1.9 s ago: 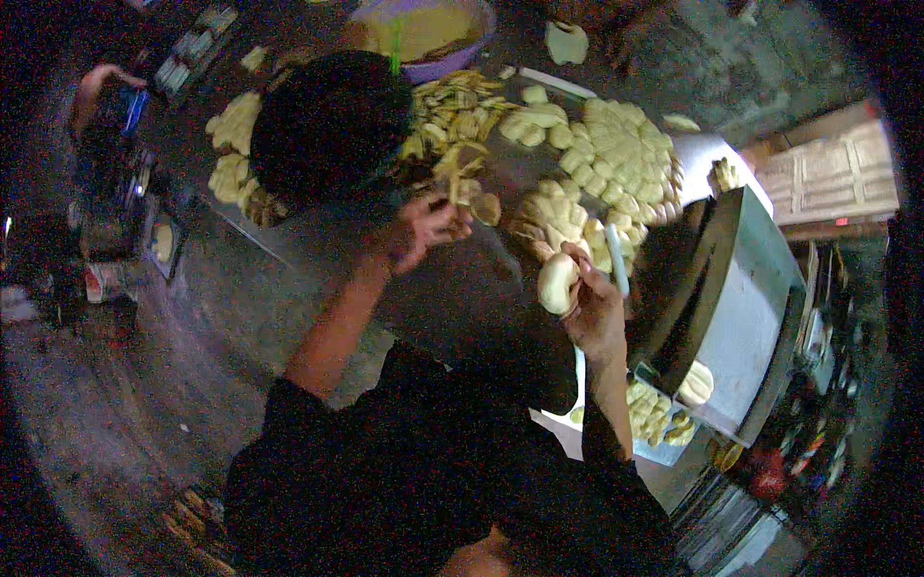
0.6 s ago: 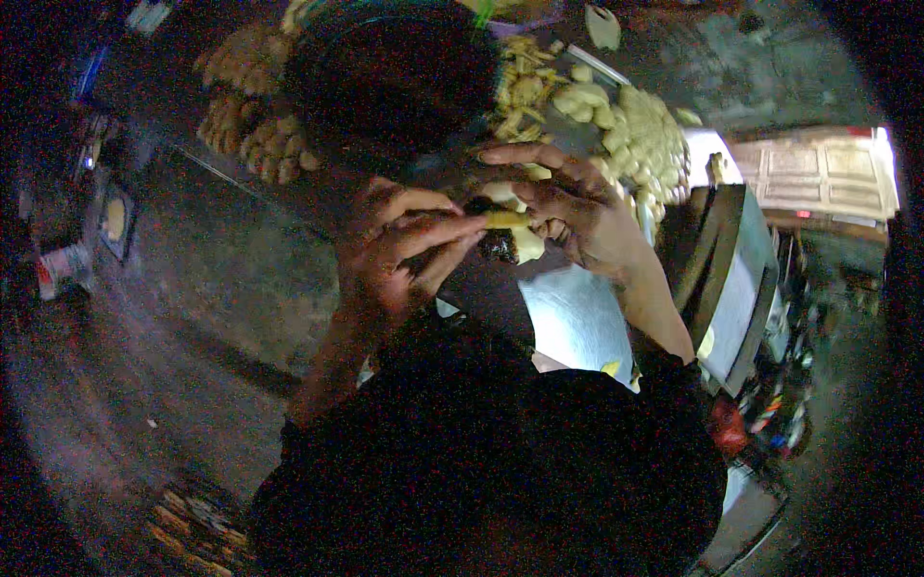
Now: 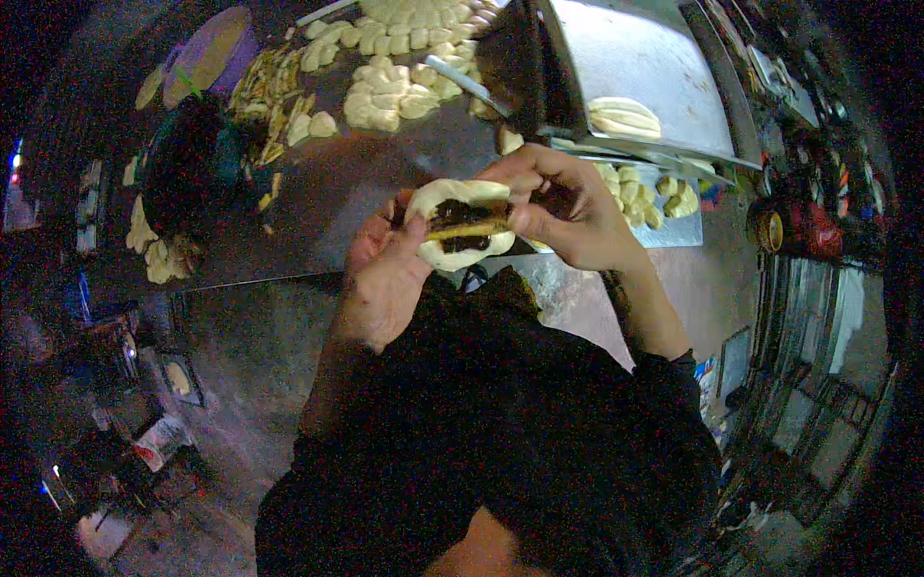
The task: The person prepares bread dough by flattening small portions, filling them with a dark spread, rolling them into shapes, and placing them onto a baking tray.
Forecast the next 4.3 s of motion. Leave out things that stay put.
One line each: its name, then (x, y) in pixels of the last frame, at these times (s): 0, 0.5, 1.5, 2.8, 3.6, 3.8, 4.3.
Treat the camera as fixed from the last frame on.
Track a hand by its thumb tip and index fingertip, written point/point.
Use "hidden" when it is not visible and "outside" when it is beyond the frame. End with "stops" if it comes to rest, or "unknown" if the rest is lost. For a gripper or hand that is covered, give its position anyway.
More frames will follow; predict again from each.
pale dough portion: (459, 224) (476, 242) (425, 230) (399, 200) (408, 218) (403, 201) (415, 215)
white rolling pin: (465, 84) (465, 84) (465, 84) (447, 91) (381, 209) (368, 177) (388, 203)
left hand: (408, 216)/(423, 190) (438, 271)/(414, 224) (397, 209)/(368, 176) (372, 199)/(336, 200) (373, 207)/(360, 194) (361, 164)/(348, 160) (395, 202)/(385, 180)
right hand: (494, 209)/(478, 191) (521, 289)/(499, 212) (441, 213)/(468, 201) (438, 135)/(466, 118) (404, 189)/(387, 157) (391, 130)/(396, 92) (437, 207)/(434, 172)

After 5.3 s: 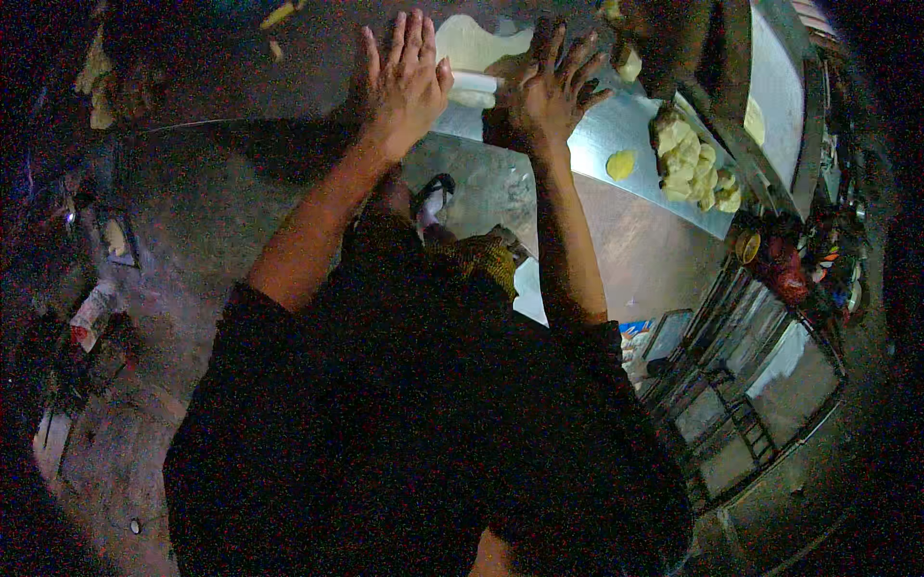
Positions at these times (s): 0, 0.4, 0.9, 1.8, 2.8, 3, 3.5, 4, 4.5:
pale dough portion: (479, 50) (474, 56) (477, 67) (483, 62) (468, 69) (490, 76) (477, 44) (455, 34) (431, 24)
white rolling pin: (475, 85) (463, 94) (493, 25) (478, 104) (486, 23) outside stops
left hand: (444, 64)/(427, 22) (440, 99)/(420, 67) outside (447, 105)/(425, 64) (434, 37)/(422, 24) (447, 123)/(441, 98) (440, 82)/(435, 64) outside outside
right hand: (520, 64)/(564, 29) (519, 89)/(534, 49) outside (536, 97)/(555, 63) (533, 43)/(534, 21) (599, 18)/(615, 14) (487, 85)/(493, 60) outside (446, 55)/(439, 36)

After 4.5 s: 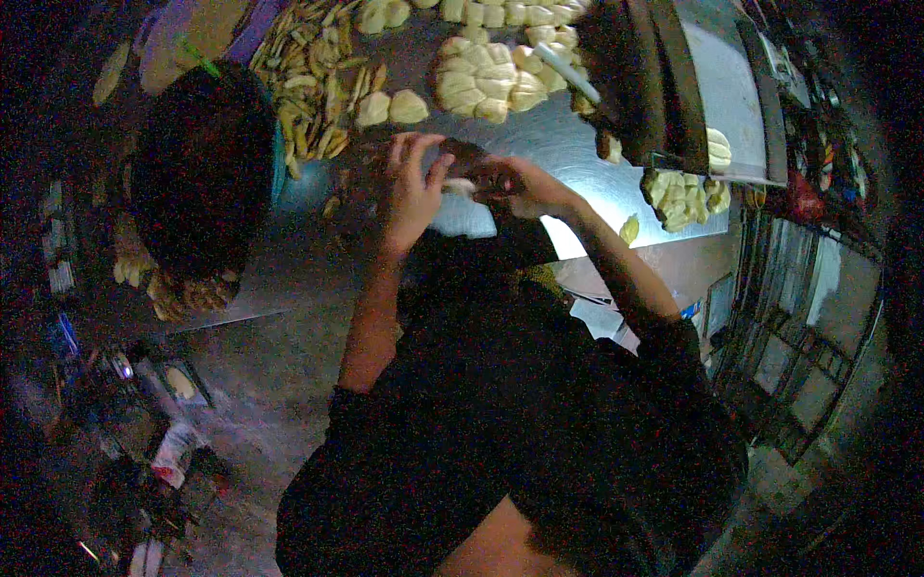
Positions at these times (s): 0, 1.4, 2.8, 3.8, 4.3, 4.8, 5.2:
pale dough portion: (458, 186) (383, 211) (378, 219) stops
pale dough portion: hidden hidden hidden (235, 172) (237, 187) (636, 211) (691, 307)
left hand: (440, 161)/(434, 150) (420, 245)/(412, 227) (619, 375)/(612, 326) (383, 121)/(358, 110) (384, 134)/(368, 126) (452, 140)/(446, 127) (690, 316)/(698, 306)
right hand: (475, 203)/(462, 185) (511, 251)/(508, 205) (604, 395)/(592, 320) (250, 213)/(225, 207) (218, 181)/(221, 171) (661, 194)/(646, 151) (716, 286)/(713, 255)

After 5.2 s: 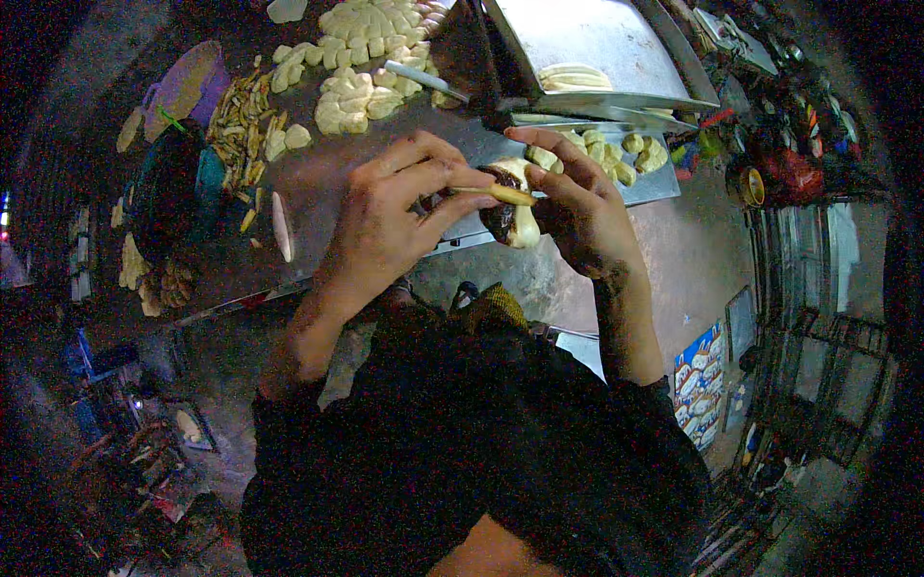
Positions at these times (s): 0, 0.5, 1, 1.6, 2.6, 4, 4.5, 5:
pale dough portion: (513, 205) (350, 151) (249, 151) (326, 132) (391, 215) (385, 204) (390, 204) (409, 207)
yellow banana strip: (501, 193) (337, 171) (228, 152) hidden hidden hidden hidden hidden
left hand: (479, 199)/(478, 180) (271, 153)/(328, 138) (212, 160)/(219, 146) (235, 147)/(258, 123) (367, 217)/(365, 210) (373, 195)/(321, 182) (374, 203)/(318, 195) (378, 193)/(324, 171)
right hand: (527, 165)/(511, 136) (347, 125)/(345, 113) (240, 133)/(232, 121) (335, 115)/(343, 87) (389, 209)/(393, 203) (396, 190)/(431, 162) (403, 199)/(448, 173) (433, 187)/(468, 168)

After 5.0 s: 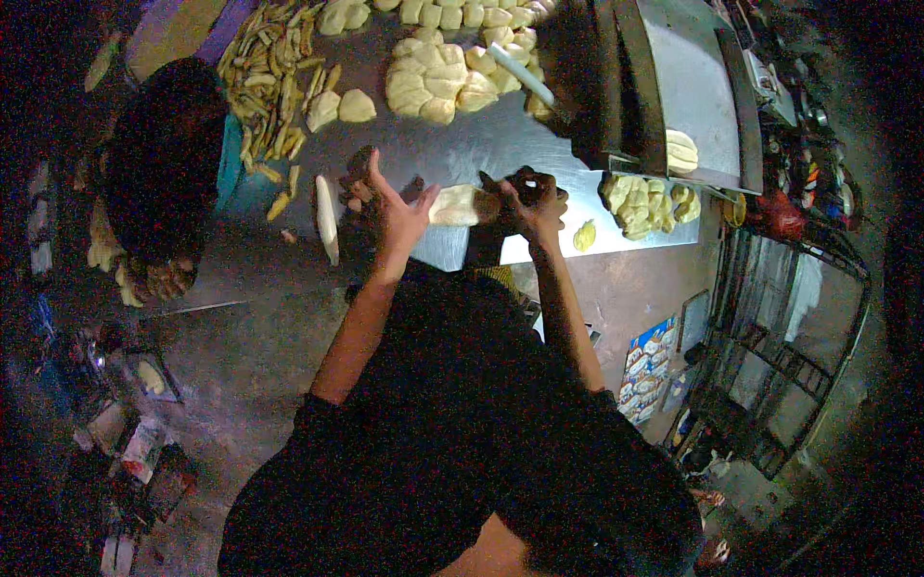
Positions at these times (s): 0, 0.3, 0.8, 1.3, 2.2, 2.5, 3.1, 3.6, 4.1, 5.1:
pale dough portion: (462, 205) (454, 205) (448, 198) (443, 194) (450, 201) (451, 198) (437, 184) (435, 184) (457, 198) (449, 204)
white rolling pin: (525, 79) (525, 79) (525, 79) (461, 109) (449, 177) (469, 170) (452, 150) (430, 150) (461, 189) (458, 171)
left hand: (441, 190)/(379, 151) (447, 189)/(399, 139) (419, 191)/(354, 173) (392, 190)/(346, 196) (435, 189)/(423, 166) (463, 141)/(450, 128) (441, 137)/(426, 137) (399, 97)/(379, 99) (428, 155)/(407, 134) (418, 143)/(397, 136)
right hand: (493, 189)/(528, 175) (470, 181)/(514, 159) (490, 162)/(512, 135) (498, 141)/(497, 123) (471, 188)/(473, 144) (509, 149)/(534, 119) (494, 104)/(522, 78) (478, 95)/(514, 65) (499, 134)/(531, 109) (489, 128)/(517, 96)

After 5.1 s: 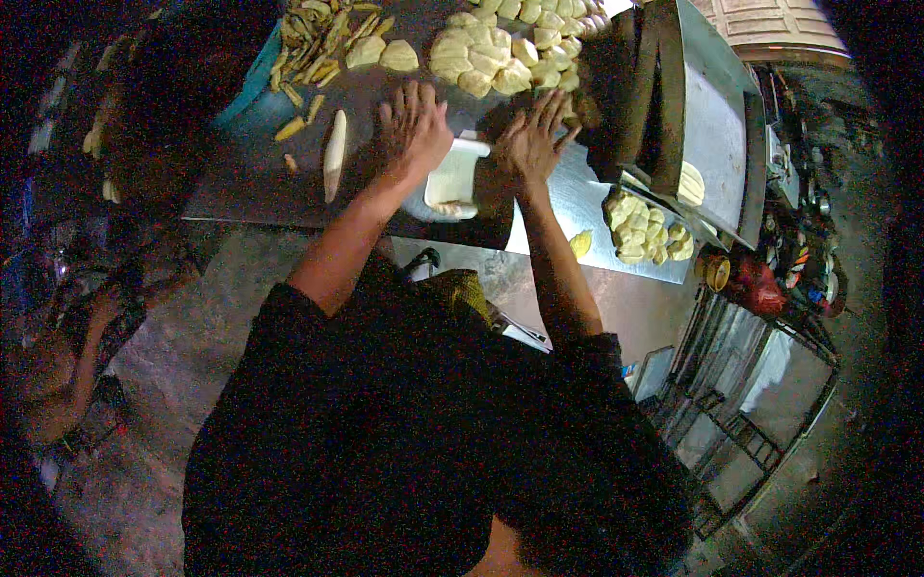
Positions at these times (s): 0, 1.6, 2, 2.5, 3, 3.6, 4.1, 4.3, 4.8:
pale dough portion: (456, 179) (456, 178) (457, 176) (432, 164) (439, 144) (447, 145) (478, 134) (488, 126) (359, 147)
white rolling pin: (474, 149) (475, 152) (469, 118) (570, 64) stops
left hand: (444, 109)/(425, 97) (454, 115)/(431, 91) (453, 82)/(441, 78) (427, 223)/(427, 205) (423, 178)/(419, 162) (458, 120)/(460, 74) (463, 135)/(464, 112) (458, 123)/(457, 117) (331, 203)/(320, 188)
right hand: (515, 115)/(549, 92) (530, 125)/(558, 105) (502, 136)/(503, 115) (477, 181)/(489, 146) (454, 188)/(462, 167) (475, 113)/(504, 79) (491, 147)/(500, 115) (487, 124)/(485, 115) (342, 99)/(335, 103)

